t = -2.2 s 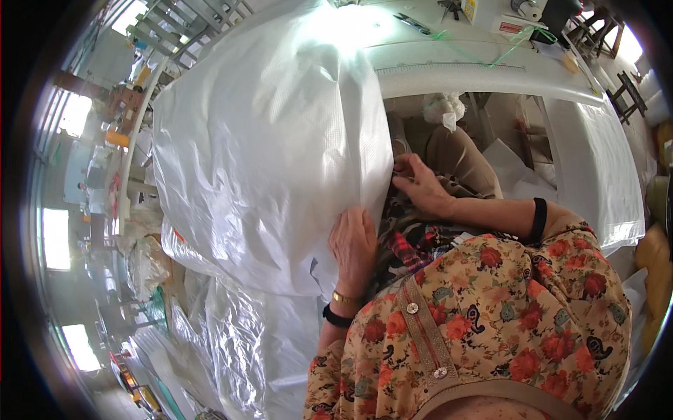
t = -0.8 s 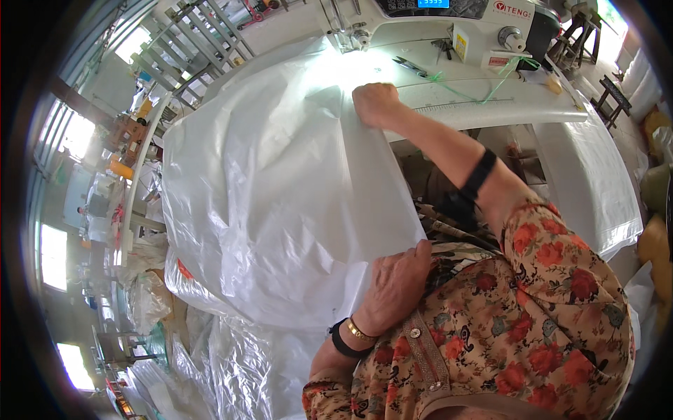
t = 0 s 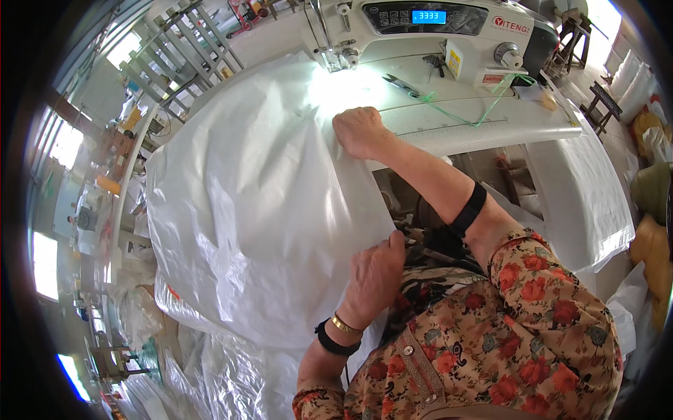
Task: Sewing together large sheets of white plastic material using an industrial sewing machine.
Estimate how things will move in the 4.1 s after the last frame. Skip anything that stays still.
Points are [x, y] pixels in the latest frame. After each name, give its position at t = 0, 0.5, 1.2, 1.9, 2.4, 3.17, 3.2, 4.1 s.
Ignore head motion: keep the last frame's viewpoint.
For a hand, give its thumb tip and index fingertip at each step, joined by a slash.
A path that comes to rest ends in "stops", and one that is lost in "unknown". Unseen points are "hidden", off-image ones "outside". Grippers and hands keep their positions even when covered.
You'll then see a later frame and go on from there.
large white woven plastic sheet: [271, 205] [267, 213] [275, 222] [278, 228] stops
left hand: [394, 254]/[393, 251] [389, 237]/[389, 233] [362, 245]/[362, 250] [333, 240]/[332, 244] [331, 242]/[329, 248] [328, 241]/[329, 246] [328, 240]/[328, 245] [355, 236]/[344, 247]
right hand: [349, 137]/[350, 136] [353, 133]/[351, 117] [375, 269]/[385, 241] [405, 281]/[396, 274] [382, 252]/[375, 234] [377, 210]/[366, 192] [378, 208]/[367, 191] [390, 260]/[385, 256]

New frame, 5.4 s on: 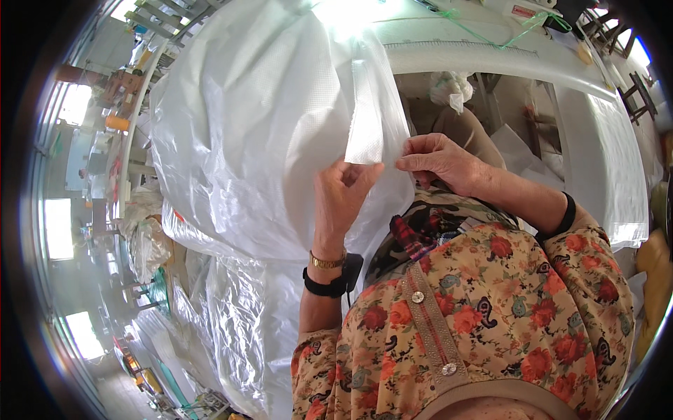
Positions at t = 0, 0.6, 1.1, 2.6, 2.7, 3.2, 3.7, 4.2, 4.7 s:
large white woven plastic sheet: [278, 134] [278, 141] [281, 140] [279, 140] [281, 138] [281, 137] [273, 123] [271, 110] [268, 112]
left hand: [374, 163]/[364, 178] [370, 186]/[366, 197] [307, 179]/[305, 187] [368, 151]/[369, 160] [359, 151]/[360, 160] [349, 151]/[341, 159] [368, 155]/[372, 160] [333, 138]/[331, 148] [384, 161]/[372, 170]
right hand: [399, 161]/[405, 166] [392, 189]/[384, 175] [398, 194]/[394, 199] [395, 214]/[399, 199] [410, 205]/[416, 194] [421, 202]/[428, 194] [390, 218]/[391, 209] [366, 108]/[371, 105] [341, 148]/[330, 134]

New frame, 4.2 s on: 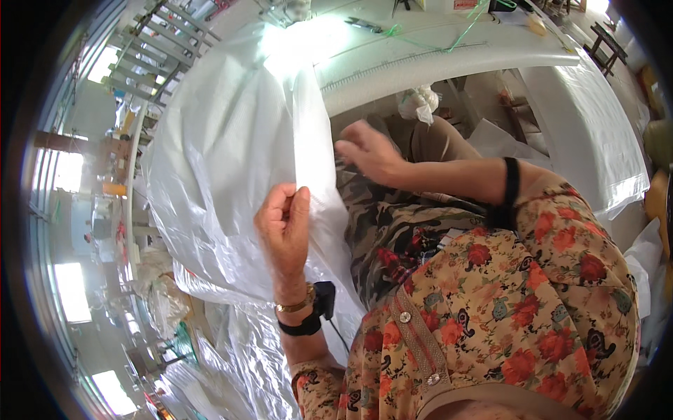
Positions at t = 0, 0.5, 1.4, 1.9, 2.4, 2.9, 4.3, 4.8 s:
large white woven plastic sheet: [244, 173] [245, 171] [253, 187] [247, 163] [247, 171] [256, 167] [244, 171] [243, 153]
left hand: [304, 187]/[305, 195] [358, 195]/[349, 205] [397, 179]/[389, 187] [367, 171]/[362, 180] [380, 133]/[374, 139] [441, 208]/[432, 211] [319, 138]/[320, 117] [266, 146]/[268, 128]
right hand: [335, 145]/[340, 141] [320, 189]/[308, 177] [338, 70]/[335, 72] [325, 81]/[327, 81] [334, 73]/[341, 71] [365, 114]/[360, 89] [353, 125]/[352, 120] [344, 123]/[336, 103]

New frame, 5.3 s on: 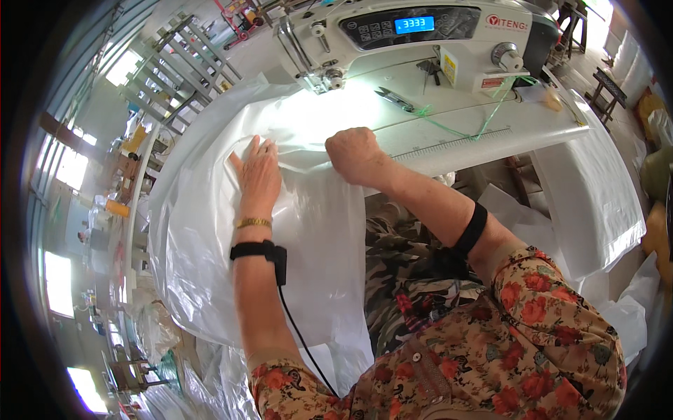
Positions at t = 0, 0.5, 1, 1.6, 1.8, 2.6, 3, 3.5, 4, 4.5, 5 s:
large white woven plastic sheet: [261, 220] [260, 234] [262, 240] [268, 237] [264, 235] [264, 239] [265, 240] [262, 241] [249, 232] stops
left hand: [267, 160]/[271, 146] [365, 195]/[356, 189] [397, 214]/[389, 219] [349, 169]/[352, 160] [353, 173]/[352, 169] [363, 168]/[358, 166] [354, 161]/[349, 164] [351, 159]/[345, 167] [343, 169]/[336, 174] [345, 177]/[341, 179] [345, 181]/[346, 185]
right hand: [343, 157]/[343, 158] [346, 142]/[351, 140] [354, 144]/[359, 144] [358, 136]/[352, 125] [351, 140]/[349, 133] [350, 135]/[352, 139] [367, 148]/[362, 133] [368, 174]/[366, 162] [326, 252]/[314, 235] [357, 162]/[345, 158] [352, 179]/[342, 178]

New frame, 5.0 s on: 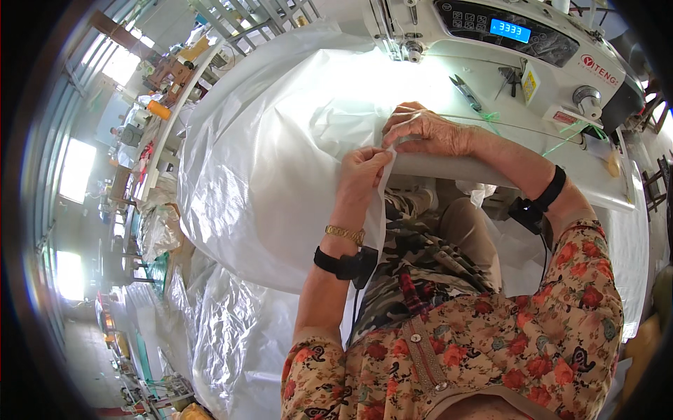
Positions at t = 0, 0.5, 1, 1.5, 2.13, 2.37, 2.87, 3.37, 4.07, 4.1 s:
large white woven plastic sheet: [284, 168] [292, 165] [291, 166] [290, 168] [296, 156] [303, 144] [302, 142] [307, 145] [288, 171] [285, 175]
left hand: [391, 152]/[391, 155] [406, 165]/[388, 135] [385, 162]/[384, 137] [395, 162]/[396, 148] [402, 162]/[397, 163] [393, 147]/[388, 148] [398, 106]/[392, 108] [389, 125]/[386, 127] [408, 116]/[406, 114] [410, 115]/[408, 112]
right hand: [399, 152]/[389, 148] [395, 152]/[392, 152] [392, 140]/[388, 139] [393, 130]/[390, 114] [394, 126]/[398, 107] [392, 124]/[398, 106] [407, 117]/[402, 112] [411, 126]/[406, 116] [422, 112]/[418, 103] [421, 113]/[417, 102]

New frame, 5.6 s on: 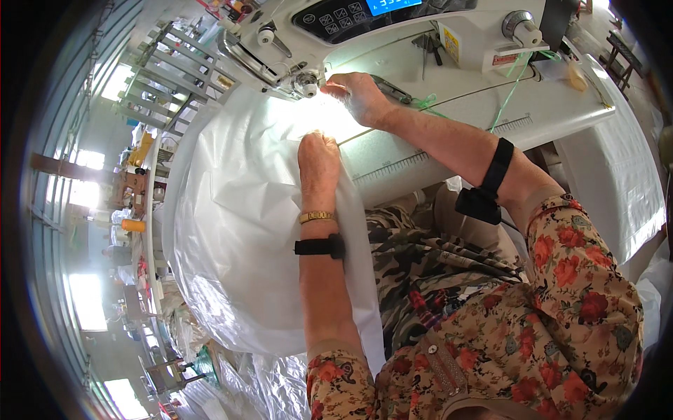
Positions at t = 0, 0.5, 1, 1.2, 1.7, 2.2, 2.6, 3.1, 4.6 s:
large white woven plastic sheet: [263, 220] [262, 222] [263, 221] [258, 222] [255, 230] [266, 241] [275, 247] [333, 288] [349, 274]
left hand: [328, 136]/[324, 144] [330, 148]/[328, 155] [330, 141]/[328, 142] [327, 138]/[325, 137] [340, 143]/[322, 135] [360, 304]/[340, 285] [276, 294]/[261, 294] [297, 316]/[283, 306] [279, 403]/[280, 402]
right hand: [327, 91]/[327, 87] [326, 90]/[326, 85] [326, 96]/[327, 88] [327, 102]/[323, 88] [335, 114]/[336, 108] [382, 260]/[358, 259] [376, 298]/[362, 294] [487, 221]/[469, 203] [495, 179]/[488, 169]

